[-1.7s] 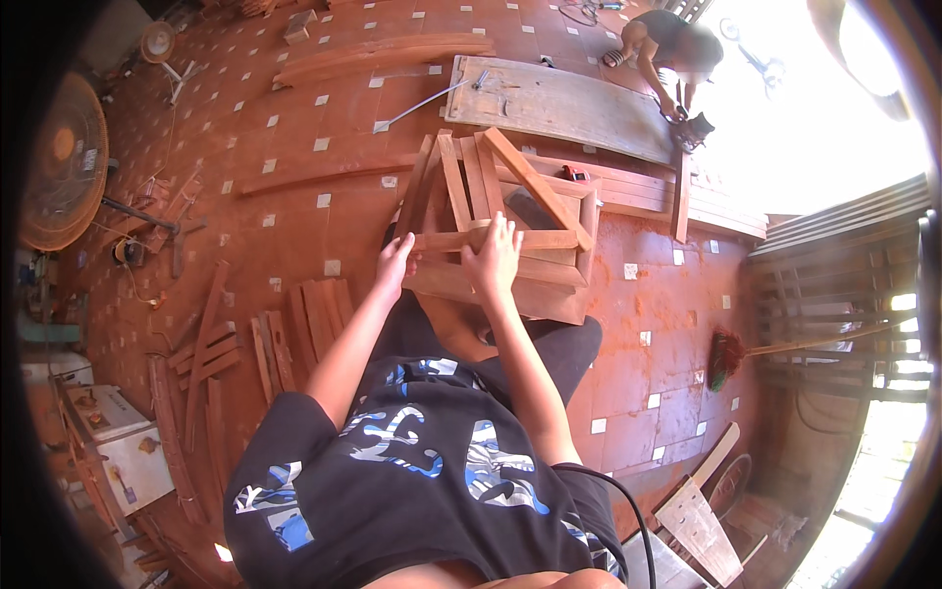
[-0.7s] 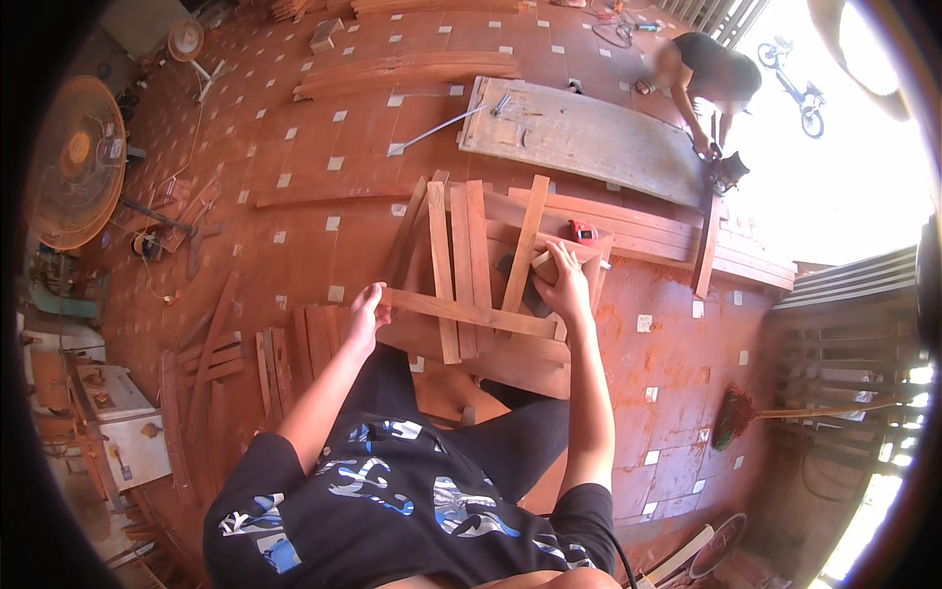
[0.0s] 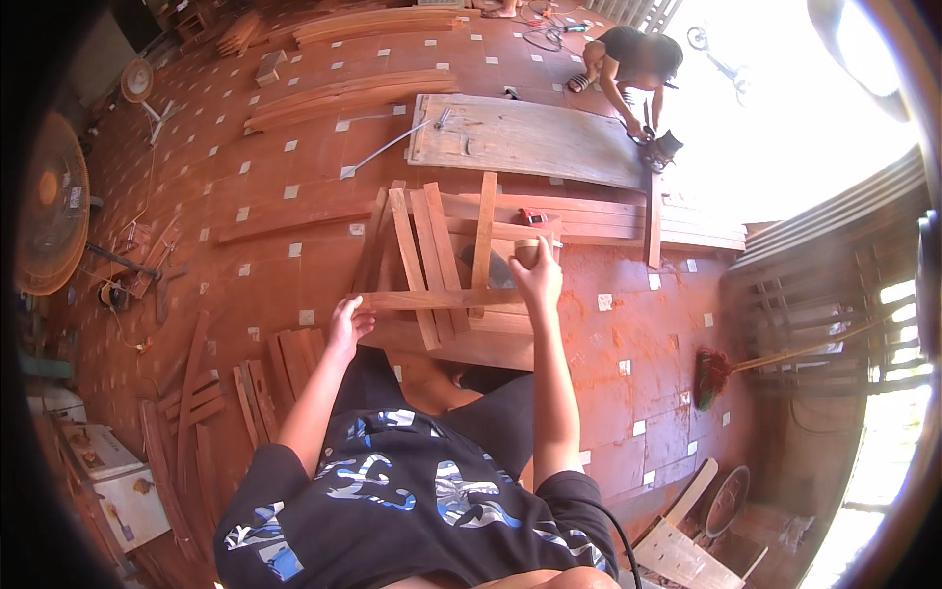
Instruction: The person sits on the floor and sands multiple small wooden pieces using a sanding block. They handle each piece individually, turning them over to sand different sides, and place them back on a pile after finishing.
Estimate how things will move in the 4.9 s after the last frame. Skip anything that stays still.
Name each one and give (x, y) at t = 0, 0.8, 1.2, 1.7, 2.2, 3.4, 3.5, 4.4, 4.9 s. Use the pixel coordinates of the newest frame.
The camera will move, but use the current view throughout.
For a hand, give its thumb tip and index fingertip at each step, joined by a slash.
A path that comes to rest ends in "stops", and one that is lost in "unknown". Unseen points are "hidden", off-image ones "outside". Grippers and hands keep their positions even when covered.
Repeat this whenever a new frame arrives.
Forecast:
cylindrical sanding block: (527, 255) (515, 291) (527, 288) (535, 294) stops
small wooden stool: (430, 386) (430, 386) (430, 386) (430, 386) (430, 386) (430, 386) (430, 386) (430, 386) (425, 406)
left hand: (359, 295)/(361, 299) (363, 336)/(366, 340) (366, 322)/(368, 324) (384, 326)/(369, 319) (367, 328)/(355, 314) (231, 420)/(266, 426) (251, 417)/(283, 415) (284, 364)/(271, 393) (433, 431)/(428, 419)
right hand: (509, 265)/(536, 239) (493, 295)/(526, 271) (510, 290)/(544, 271) (525, 342)/(536, 328) (493, 502)/(505, 493) (513, 534)/(495, 529) (521, 527)/(503, 521) (551, 299)/(554, 302) (542, 302)/(541, 294)

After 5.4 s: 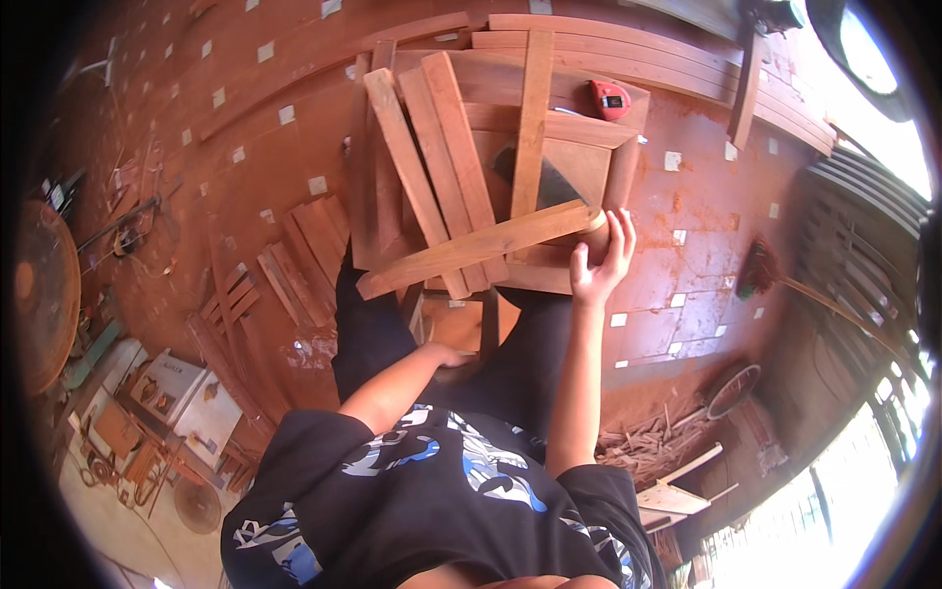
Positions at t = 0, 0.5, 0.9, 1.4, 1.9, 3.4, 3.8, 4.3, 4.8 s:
cylindrical sanding block: (593, 233) (593, 250) (606, 286) (445, 308) (522, 276) (496, 235) (466, 258) (516, 258) (417, 309)
left hand: (481, 361)/(466, 345) (422, 322)/(404, 318) (406, 277)/(371, 260) (421, 267)/(404, 249) (427, 278)/(412, 255) (430, 269)/(406, 249) (433, 272)/(408, 252) (431, 274)/(408, 255) (426, 264)/(406, 245)
right hand: (583, 244)/(611, 212) (583, 220)/(620, 203) (590, 217)/(639, 207) (459, 247)/(480, 217) (532, 217)/(567, 192) (500, 193)/(528, 158) (478, 208)/(500, 174) (514, 203)/(552, 173) (433, 258)/(440, 229)

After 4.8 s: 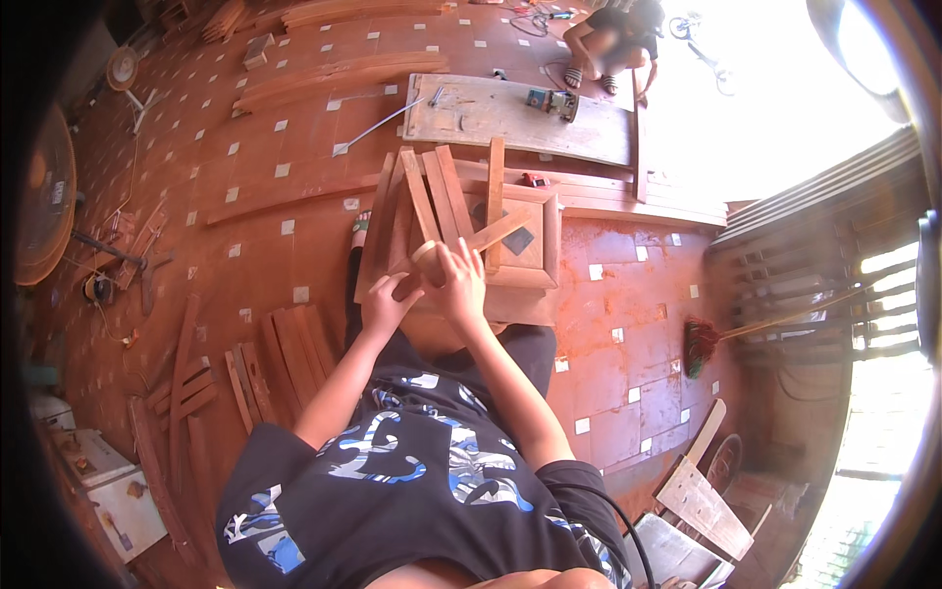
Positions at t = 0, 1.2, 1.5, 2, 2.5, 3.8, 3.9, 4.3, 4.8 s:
cylindrical sanding block: (430, 262) (501, 213) (416, 265) (488, 214) (486, 220) (405, 271) (407, 268) (485, 212) (429, 263)
right hand: (429, 276)/(440, 243) (488, 218)/(512, 198) (411, 271)/(422, 245) (480, 220)/(498, 198) (473, 225)/(493, 208) (398, 275)/(418, 258) (400, 272)/(421, 254) (472, 214)/(493, 199) (419, 268)/(437, 242)

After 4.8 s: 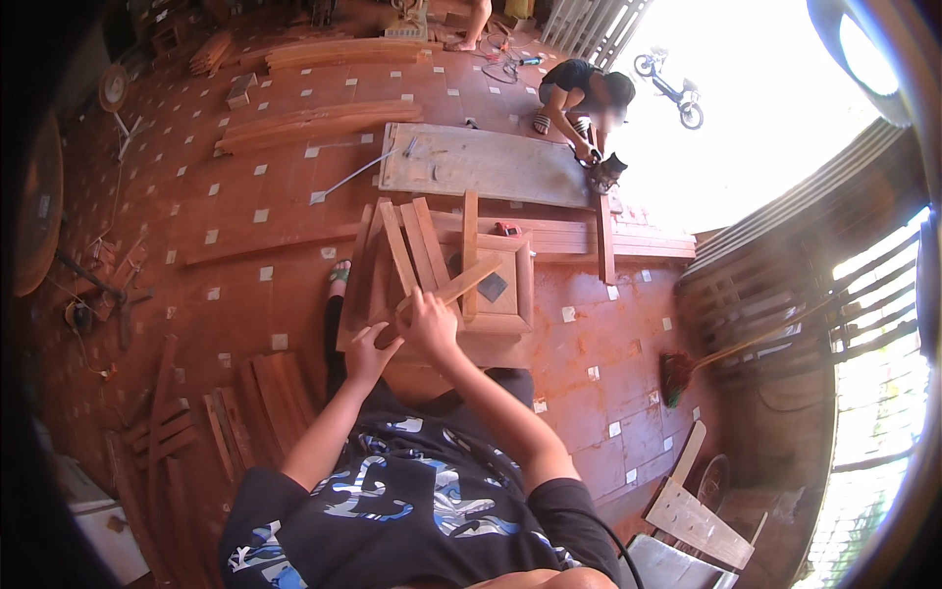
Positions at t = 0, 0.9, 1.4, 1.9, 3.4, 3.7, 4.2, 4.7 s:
cylindrical sanding block: (409, 312) (423, 302) (437, 283) (460, 259) (469, 257) (420, 297) (473, 286) (414, 317)
right hand: (399, 317)/(417, 292) (415, 304)/(432, 283) (430, 292)/(446, 269) (452, 268)/(471, 252) (459, 261)/(477, 247) (410, 309)/(426, 277) (464, 294)/(485, 270) (412, 330)/(424, 297)

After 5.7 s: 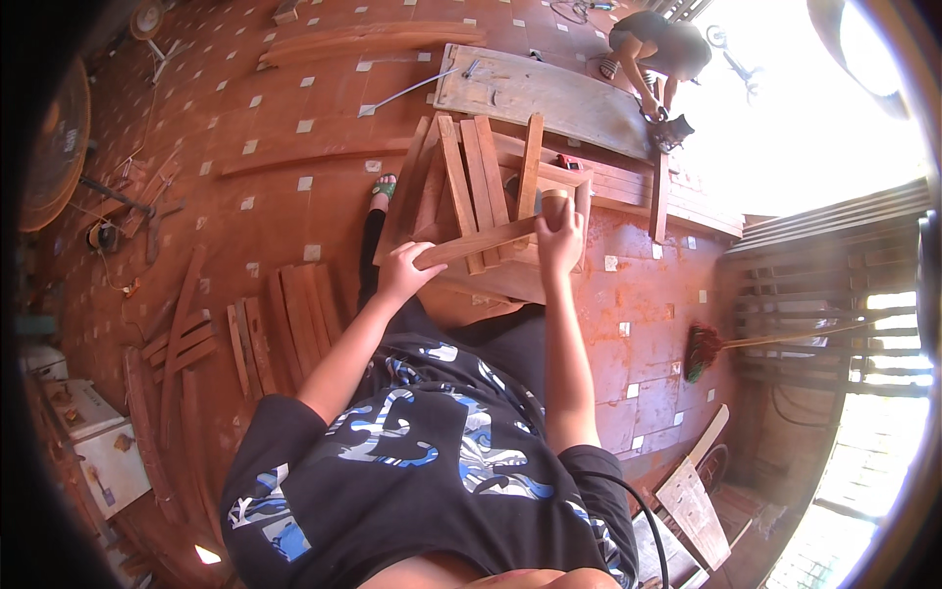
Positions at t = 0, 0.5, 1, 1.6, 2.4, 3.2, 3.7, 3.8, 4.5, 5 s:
cylindrical sanding block: (555, 209) (522, 223) (430, 262) (497, 232) (490, 234) (466, 245) (548, 208) (516, 222) (532, 215) (532, 217)
left hand: (444, 266)/(433, 246) (444, 266)/(433, 246) (428, 268)/(427, 250) (443, 267)/(434, 248) (446, 267)/(434, 249) (450, 268)/(438, 250) (450, 264)/(440, 242) (449, 264)/(439, 238) (442, 259)/(464, 242) (468, 264)/(485, 235)
right hand: (541, 215)/(571, 197) (513, 232)/(534, 205) (427, 280)/(437, 242) (487, 242)/(512, 212) (477, 245)/(501, 216) (459, 256)/(480, 222) (532, 218)/(561, 194) (501, 235)/(528, 206) (517, 223)/(546, 204) (517, 225)/(546, 204)

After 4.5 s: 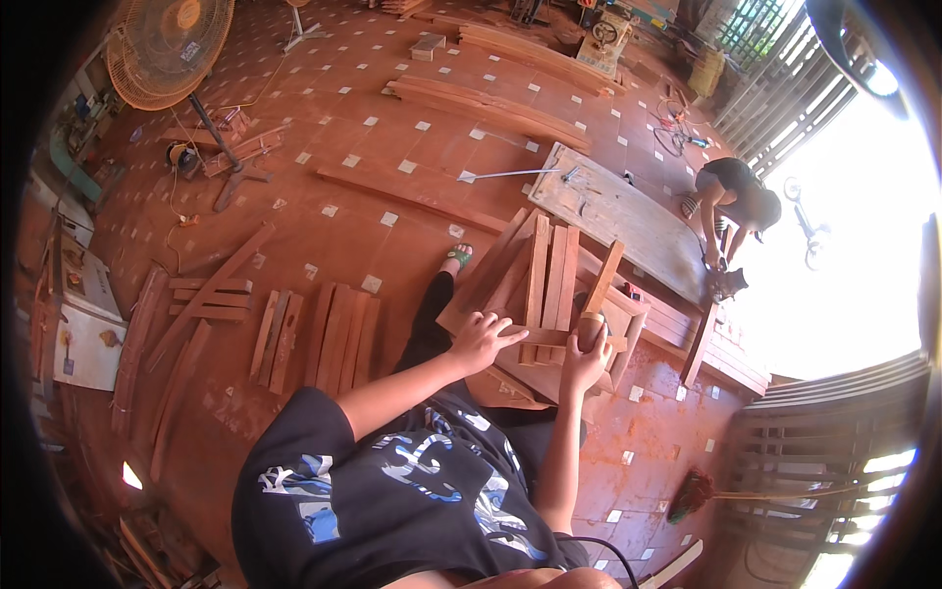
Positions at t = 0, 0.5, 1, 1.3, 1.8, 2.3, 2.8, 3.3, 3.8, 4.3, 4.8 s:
cylindrical sanding block: (590, 330) (590, 331) (591, 322) (588, 336) (591, 332) (605, 321) (603, 323) (600, 325) (555, 334) (582, 335) (611, 329)
left hand: (500, 340)/(525, 333) (520, 353)/(545, 334) (557, 345)/(563, 328) (560, 345)/(564, 329) (558, 350)/(564, 331) (581, 301)/(587, 281) (631, 325)/(639, 306) (550, 364)/(552, 338) (539, 347)/(539, 332) stops
right hand: (575, 333)/(606, 324) (575, 335)/(605, 324) (577, 329)/(602, 324) (575, 338)/(604, 329) (578, 332)/(603, 328) (590, 325)/(622, 311) (588, 324)/(615, 319) (589, 323)/(616, 324) (541, 329)/(568, 332) (575, 330)/(600, 334) (594, 324)/(622, 326)

